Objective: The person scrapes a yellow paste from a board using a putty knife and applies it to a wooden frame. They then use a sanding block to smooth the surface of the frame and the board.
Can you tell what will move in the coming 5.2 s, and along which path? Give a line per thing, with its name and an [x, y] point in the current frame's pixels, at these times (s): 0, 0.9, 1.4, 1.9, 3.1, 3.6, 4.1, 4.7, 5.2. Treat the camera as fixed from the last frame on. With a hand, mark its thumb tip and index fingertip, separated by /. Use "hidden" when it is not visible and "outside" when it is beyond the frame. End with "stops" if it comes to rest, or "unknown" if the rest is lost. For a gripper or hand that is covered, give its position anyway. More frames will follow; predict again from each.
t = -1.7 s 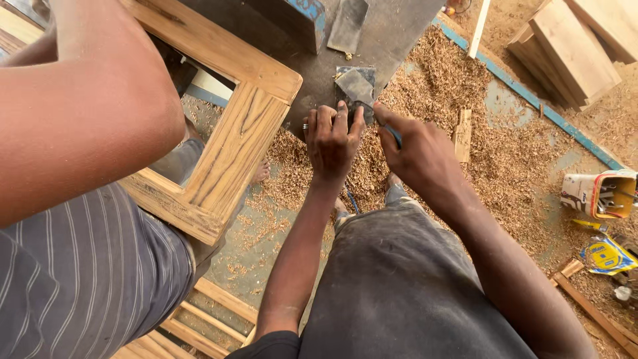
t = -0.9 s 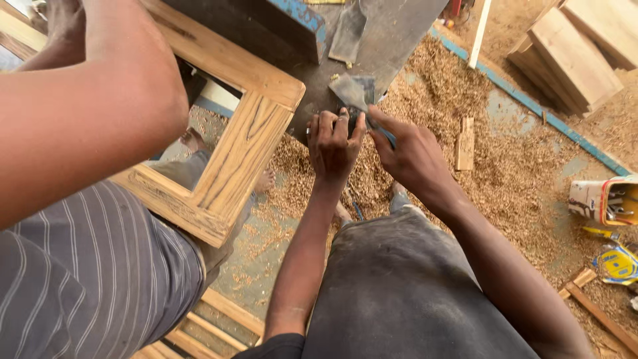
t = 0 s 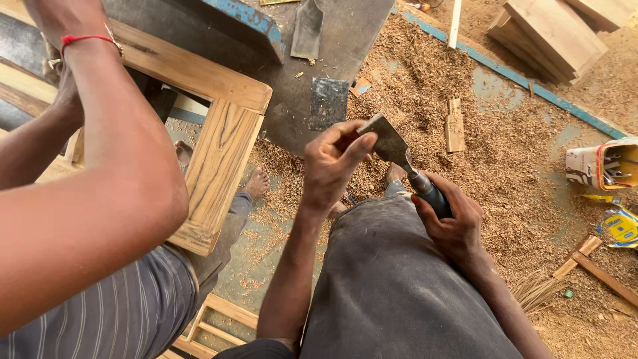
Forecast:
wide chisel with blue handle: [409, 168] [439, 211] [454, 201] [446, 196] [368, 149] [369, 154] [367, 132] [356, 121] [356, 119]
flat rectangular metal scraper plate: [328, 104] [328, 104] [376, 124] [308, 106] [319, 103] stops
left hand: [361, 138]/[365, 127] [383, 146]/[381, 147] [361, 137]/[353, 155] [308, 126]/[316, 140] [338, 129]/[313, 105] [345, 123]/[312, 101] [343, 129]/[313, 107] [341, 130]/[311, 109] [337, 125]/[316, 102]
right hand: [413, 200]/[426, 175] [451, 245]/[459, 217] [462, 236]/[472, 213] [456, 232]/[465, 208] [381, 182]/[382, 149] [384, 181]/[383, 152] [382, 167]/[383, 141] [371, 155]/[367, 135] [370, 149]/[368, 123]

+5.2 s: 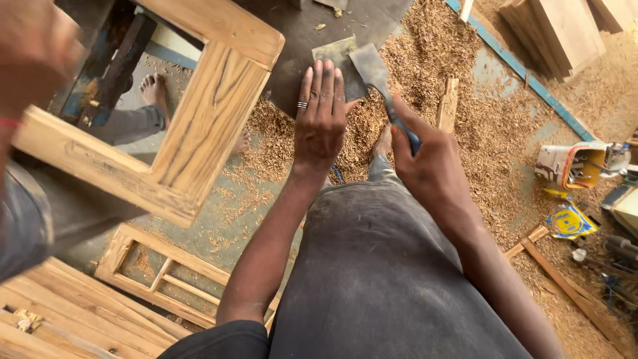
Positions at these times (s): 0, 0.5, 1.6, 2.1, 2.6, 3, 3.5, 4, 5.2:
wide chisel with blue handle: [388, 102] [389, 110] [397, 98] [453, 104] [398, 125] [394, 128] [390, 112] [384, 100] [376, 95]
flat rectangular metal scraper plate: [341, 66] [343, 76] [347, 80] [338, 75] [338, 76] [336, 80] [336, 77] [337, 70] [337, 77]
left hand: [355, 102]/[336, 71] [350, 104]/[336, 72] [331, 103]/[342, 77] [346, 110]/[328, 72] [330, 106]/[330, 76] [336, 104]/[325, 68] [322, 99]/[314, 60] [321, 100]/[315, 58] [316, 98]/[318, 60]
right hand: [399, 140]/[400, 108] [398, 137]/[398, 109] [408, 136]/[408, 105] [461, 150]/[468, 117] [413, 165]/[415, 131] [408, 167]/[410, 135] [398, 145]/[400, 113] [394, 142]/[396, 108] [385, 131]/[389, 97]

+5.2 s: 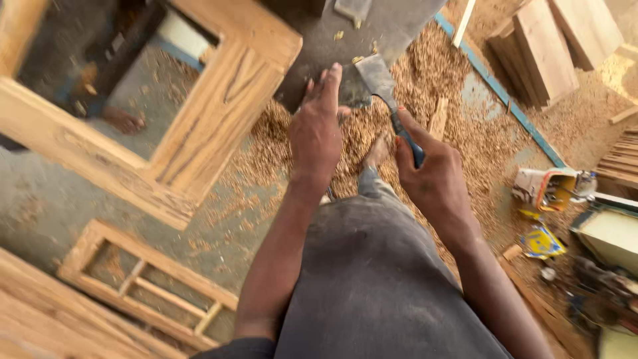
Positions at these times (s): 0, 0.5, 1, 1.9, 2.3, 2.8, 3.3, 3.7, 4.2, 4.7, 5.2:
wide chisel with blue handle: [393, 108] [409, 153] [402, 173] [399, 146] [397, 154] [417, 153] [392, 138] [389, 147] [395, 126] [391, 120] [385, 121]
right hand: [399, 143]/[405, 110] [420, 188]/[427, 158] [414, 202]/[416, 177] [404, 179]/[407, 150] [406, 186]/[403, 165] [429, 191]/[434, 162] [394, 169]/[395, 138] [394, 172]/[396, 142] [403, 164]/[403, 136] [395, 157]/[394, 133] [389, 154]/[393, 123]

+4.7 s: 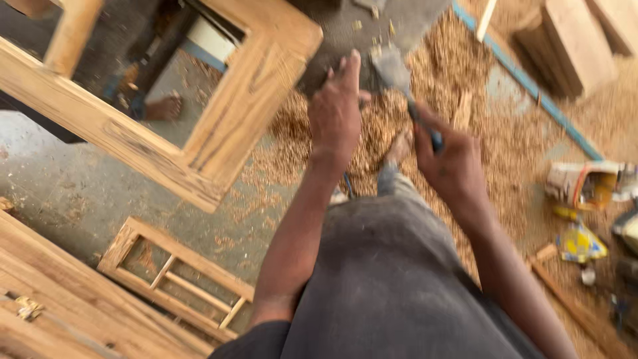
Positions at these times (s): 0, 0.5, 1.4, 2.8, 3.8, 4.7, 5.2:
wide chisel with blue handle: [410, 98] [403, 98] [409, 120] outside outside outside hidden
flat rectangular metal scraper plate: [366, 72] [365, 71] [374, 70] [431, 67] [470, 126] [328, 295] outside
left hand: [349, 87]/[347, 51] [357, 88]/[351, 52] [382, 101]/[355, 63] [439, 77]/[415, 74] [500, 173]/[416, 134] [287, 314]/[292, 284] outside
right hand: [414, 135]/[413, 111] [408, 130]/[411, 100] [420, 153]/[422, 126] [471, 1]/outside [497, 122]/[486, 119] [348, 298]/[336, 316] outside

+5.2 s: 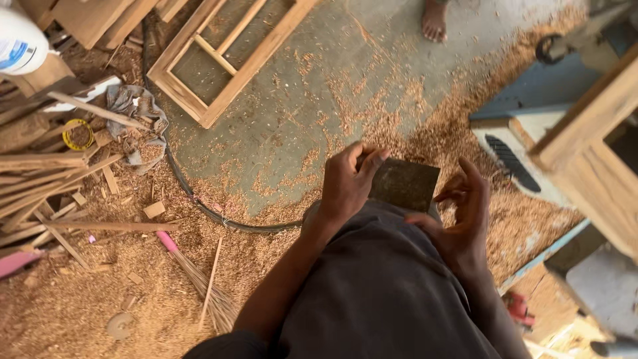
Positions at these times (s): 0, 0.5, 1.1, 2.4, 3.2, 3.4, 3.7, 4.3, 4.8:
flat rectangular metal scraper plate: [404, 184] [436, 46] outside outside outside [285, 35] [303, 43] [296, 43] [289, 52]
narrow wooden frame with crossbars: [239, 32] [239, 32] [239, 32] [239, 32] [239, 32] [239, 32] [229, 34] [233, 3] [230, 23]
left hand: [385, 156]/[381, 158] [409, 52]/[398, 26] outside [215, 9]/[223, 10] [207, 51]/[206, 61] [235, 54]/[225, 59] [268, 50]/[260, 43] [247, 5]/[239, 1] [235, 19]/[227, 14]
right hand: [406, 218]/[444, 172] [434, 59]/[428, 60] outside/[348, 18] outside outside/[292, 7] [279, 39]/[282, 37] [301, 45]/[304, 43] [294, 45]/[297, 42] [286, 53]/[290, 50]

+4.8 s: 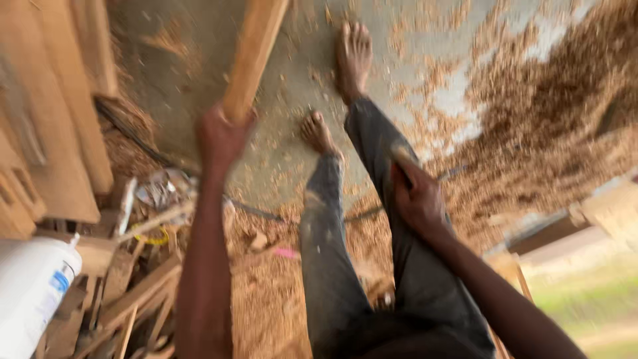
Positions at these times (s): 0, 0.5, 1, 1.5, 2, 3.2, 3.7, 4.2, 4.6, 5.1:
flat rectangular metal scraper plate: [403, 168] [395, 171] [417, 119] [430, 139] [550, 287] hidden hidden hidden hidden hidden
narrow wooden frame with crossbars: [239, 100] [239, 99] [251, 51] [259, 77] [284, 306] hidden hidden hidden hidden hidden
left hand: [254, 110]/[230, 99] [255, 100]/[231, 84] [262, 93]/[245, 80] [265, 142]/[237, 109] outside/[228, 323] unknown
right hand: [399, 175]/[399, 158] [389, 168]/[385, 154] [414, 123]/[412, 113] [418, 161]/[403, 175] [538, 282]/[505, 290] unknown

